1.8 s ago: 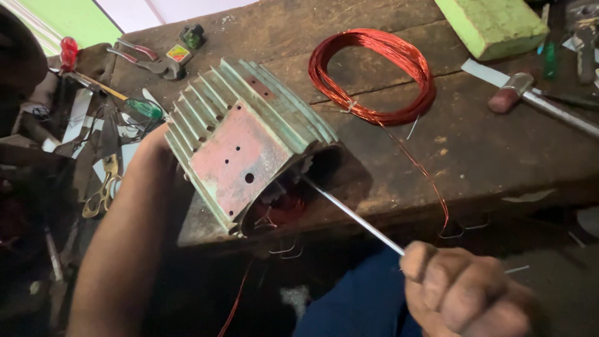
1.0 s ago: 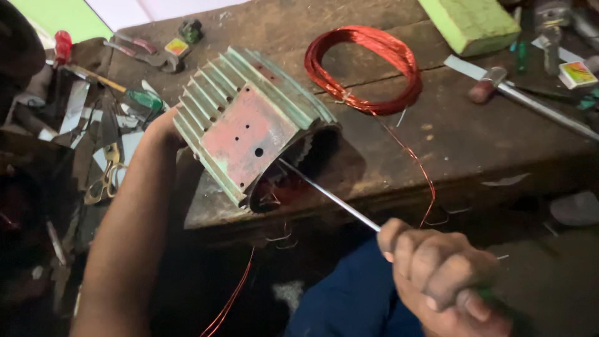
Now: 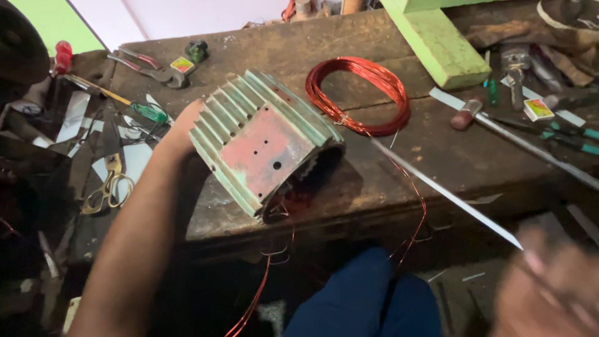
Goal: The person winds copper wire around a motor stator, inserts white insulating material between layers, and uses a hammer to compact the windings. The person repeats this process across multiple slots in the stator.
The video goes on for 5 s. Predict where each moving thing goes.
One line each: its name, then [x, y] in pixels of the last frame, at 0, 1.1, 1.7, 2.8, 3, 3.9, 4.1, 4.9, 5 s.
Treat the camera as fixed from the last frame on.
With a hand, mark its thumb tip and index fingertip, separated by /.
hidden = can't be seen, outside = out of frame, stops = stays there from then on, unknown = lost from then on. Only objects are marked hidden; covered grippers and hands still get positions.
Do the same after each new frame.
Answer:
long steel screwdriver: [468, 208] [213, 79] stops
brass-handled scissors: [112, 168] [112, 168] [112, 168] [112, 168] [112, 168] [276, 292] [269, 304] [255, 292] [254, 289]
white insulating paper sheet: [129, 167] [129, 167] [129, 167] [129, 167] [129, 167] [159, 201] [178, 207] [194, 225] [192, 221]
left hand: [226, 119]/[232, 114] [252, 71]/[278, 88] [264, 89]/[284, 89] [106, 193]/[91, 180] [119, 188]/[118, 178] [161, 237]/[124, 220] [178, 240]/[170, 218] [184, 264]/[172, 236] [186, 262]/[175, 233]
right hand: outside/[561, 259] [304, 226]/[319, 208] [304, 228]/[319, 218] [160, 238]/[142, 213] [140, 230]/[108, 192] [269, 335]/[273, 327] [283, 336]/[279, 326] [265, 336]/[249, 301] outside/[265, 332]

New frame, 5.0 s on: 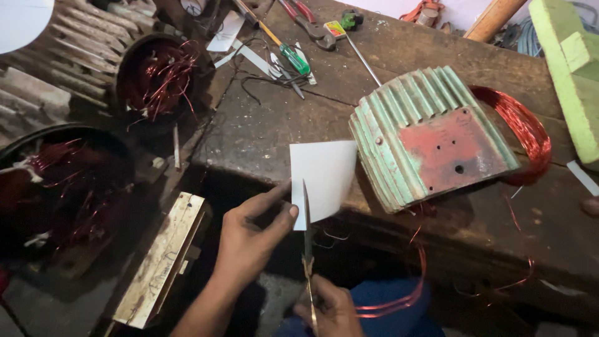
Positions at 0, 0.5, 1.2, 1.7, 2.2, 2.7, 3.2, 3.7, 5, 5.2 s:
green finned motor stator: [431, 139] [431, 139] [431, 139] [431, 139] [431, 139] [431, 139] [431, 139] [373, 141] [362, 149] [360, 148]
brass-handled scissors: [308, 262] [309, 262] [277, 139] [298, 111] stops
white insulating paper sheet: [323, 182] [328, 203] [292, 135] [297, 113] stops
narrow white insulating strip: hidden [306, 212] [262, 144] [268, 188] [395, 324] [404, 329] [421, 322] [418, 239] [459, 225] [440, 223]
left hand: [295, 213]/[288, 182] [304, 227]/[301, 203] [265, 117]/[267, 120] [264, 187]/[263, 167] [386, 317]/[388, 306] [402, 327]/[409, 315] [406, 332]/[427, 312] [340, 103]/[346, 89] [349, 123]/[362, 113] [347, 115]/[357, 109]
right hand: [298, 312]/[302, 305] [299, 303]/[300, 290] [273, 165]/[268, 178] [306, 189]/[309, 173] [380, 328]/[394, 313] [400, 328]/[407, 328] [413, 324]/[424, 314] [404, 232]/[418, 202] [443, 215]/[456, 210] [424, 216]/[440, 212]

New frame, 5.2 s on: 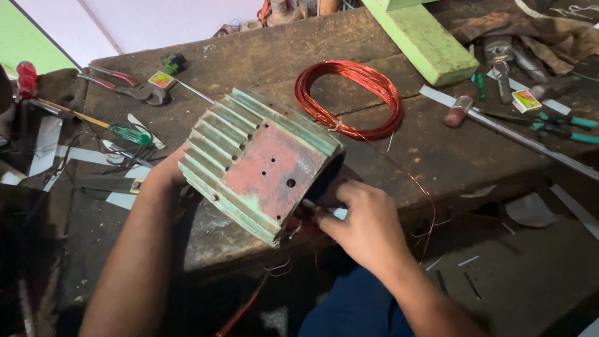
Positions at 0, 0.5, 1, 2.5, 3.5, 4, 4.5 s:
narrow white insulating strip: [335, 213] hidden hidden [309, 208] [318, 211] hidden hidden
left hand: [222, 148]/[230, 135] [224, 154]/[232, 143] [231, 157]/[236, 129] [225, 148]/[239, 136] [223, 155]/[232, 142] [229, 139]/[243, 125] [236, 156]/[247, 131]
right hand: [318, 215]/[330, 202] [319, 217]/[326, 203] [316, 207]/[318, 192] [322, 219]/[322, 211] [313, 257]/[319, 235] [318, 213]/[317, 194] [317, 214]/[316, 196]

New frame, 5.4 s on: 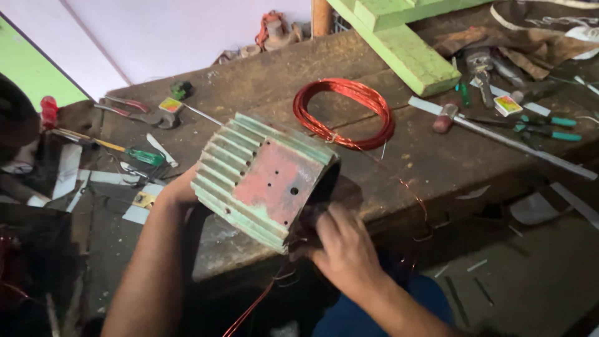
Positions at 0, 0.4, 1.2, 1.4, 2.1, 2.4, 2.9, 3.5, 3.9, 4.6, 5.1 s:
left hand: [232, 187]/[241, 165] [237, 175]/[247, 158] [238, 161]/[252, 144] [220, 139]/[242, 133] [227, 161]/[236, 149] [236, 162]/[247, 148] [233, 158]/[246, 146] [230, 149]/[244, 136] [233, 167]/[246, 151] [237, 168]/[252, 149] [228, 174]/[239, 160]
right hand: [311, 251]/[320, 225] [325, 252]/[323, 235] [323, 221]/[318, 205] [314, 215]/[312, 195] [306, 250]/[314, 221] [301, 245]/[323, 235] [323, 223]/[336, 211] [308, 215]/[305, 197] [303, 250]/[307, 218] [329, 234]/[320, 225] [318, 237]/[319, 222]

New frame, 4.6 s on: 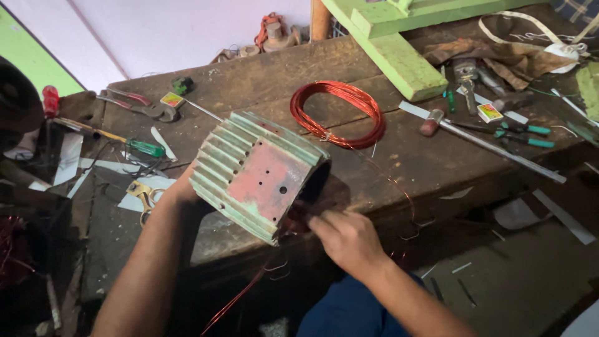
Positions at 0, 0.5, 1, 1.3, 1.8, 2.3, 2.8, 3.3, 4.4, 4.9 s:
green finned motor stator: [259, 176] [254, 175] [257, 177] [258, 177] [257, 175] [264, 178] [262, 175] [265, 177] [267, 175] [274, 169]
red-tipped mallet with steel handle: [454, 129] [454, 129] [454, 129] [454, 129] [454, 129] [454, 129] [454, 129] [454, 129] [382, 282] [392, 272]
left hand: [234, 162]/[249, 145] [225, 169]/[235, 156] [236, 160]/[245, 145] [233, 159]/[243, 147] [225, 164]/[231, 141] [203, 134]/[211, 131] [190, 154]/[211, 148] [211, 165]/[206, 152] [237, 170]/[250, 153] [247, 163]/[256, 148]
right hand: [320, 228]/[311, 219] [309, 230]/[310, 216] [306, 212]/[308, 204] [307, 216]/[307, 196] [317, 193]/[322, 186] [325, 186]/[338, 173] [313, 189]/[315, 168] [467, 141]/[483, 127] [354, 266]/[352, 254] [375, 264]/[377, 246]

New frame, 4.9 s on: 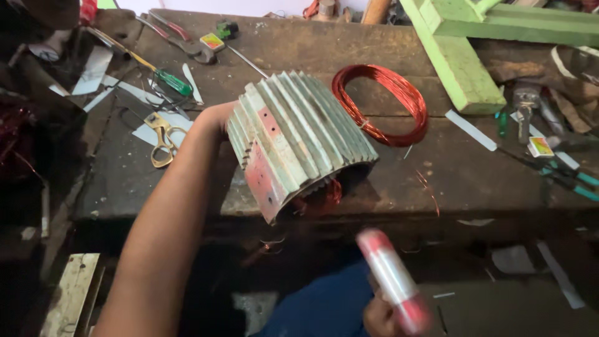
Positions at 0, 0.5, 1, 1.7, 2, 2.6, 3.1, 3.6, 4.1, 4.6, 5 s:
green finned motor stator: [298, 145] [297, 146] [297, 146] [293, 142] [288, 140] [307, 137] [308, 128] [303, 126] [308, 130] stops
red-tipped mallet with steel handle: [393, 281] [394, 213] [368, 234] [514, 185] [485, 163] [477, 172] [477, 172] [477, 172] [477, 172] [516, 163] [362, 225]
left hand: [272, 130]/[285, 119] [273, 119]/[284, 106] [274, 110]/[285, 101] [277, 88]/[290, 90] [261, 92]/[274, 85] [281, 191]/[237, 138] [297, 216]/[309, 189] [299, 203]/[301, 173] [309, 208]/[308, 181] [250, 127]/[236, 85] [249, 129]/[251, 91]
right hand: [376, 268]/[382, 251] [384, 258]/[391, 224] [373, 271]/[382, 256] [492, 223]/[512, 201] [504, 170]/[519, 149] [350, 147]/[333, 109] [322, 224]/[318, 186] [319, 189]/[313, 163] [329, 206]/[326, 181] [502, 255]/[508, 239] [390, 302]/[395, 281]

